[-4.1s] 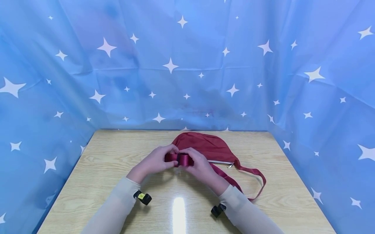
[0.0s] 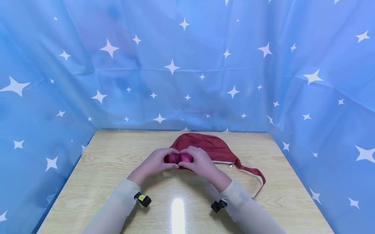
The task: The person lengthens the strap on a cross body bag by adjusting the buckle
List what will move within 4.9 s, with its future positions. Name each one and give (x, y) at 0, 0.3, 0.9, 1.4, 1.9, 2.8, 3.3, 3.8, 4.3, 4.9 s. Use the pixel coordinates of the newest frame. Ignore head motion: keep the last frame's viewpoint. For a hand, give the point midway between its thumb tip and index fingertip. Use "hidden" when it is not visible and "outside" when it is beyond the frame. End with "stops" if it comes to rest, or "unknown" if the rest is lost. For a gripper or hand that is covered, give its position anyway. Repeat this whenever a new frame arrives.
right hand: (183, 159) (187, 154) (194, 156) (204, 168) (208, 170) (218, 171) (199, 167) (211, 168) (210, 169) (198, 165)

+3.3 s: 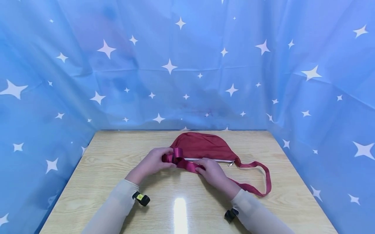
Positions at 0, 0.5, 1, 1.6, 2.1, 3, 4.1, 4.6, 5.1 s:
right hand: (199, 167) (211, 167) (209, 168) (198, 165) (208, 165) (198, 162) (193, 159) (191, 159) (179, 159)

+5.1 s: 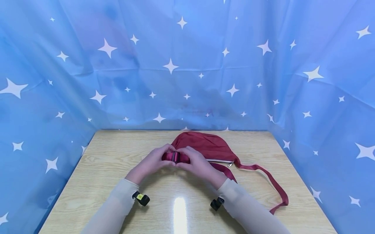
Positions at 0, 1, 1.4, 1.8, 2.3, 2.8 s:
left hand: (180, 158) (168, 157) (163, 158) (163, 162) stops
right hand: (180, 159) (187, 157) (194, 161) (194, 166) (192, 170) (191, 169)

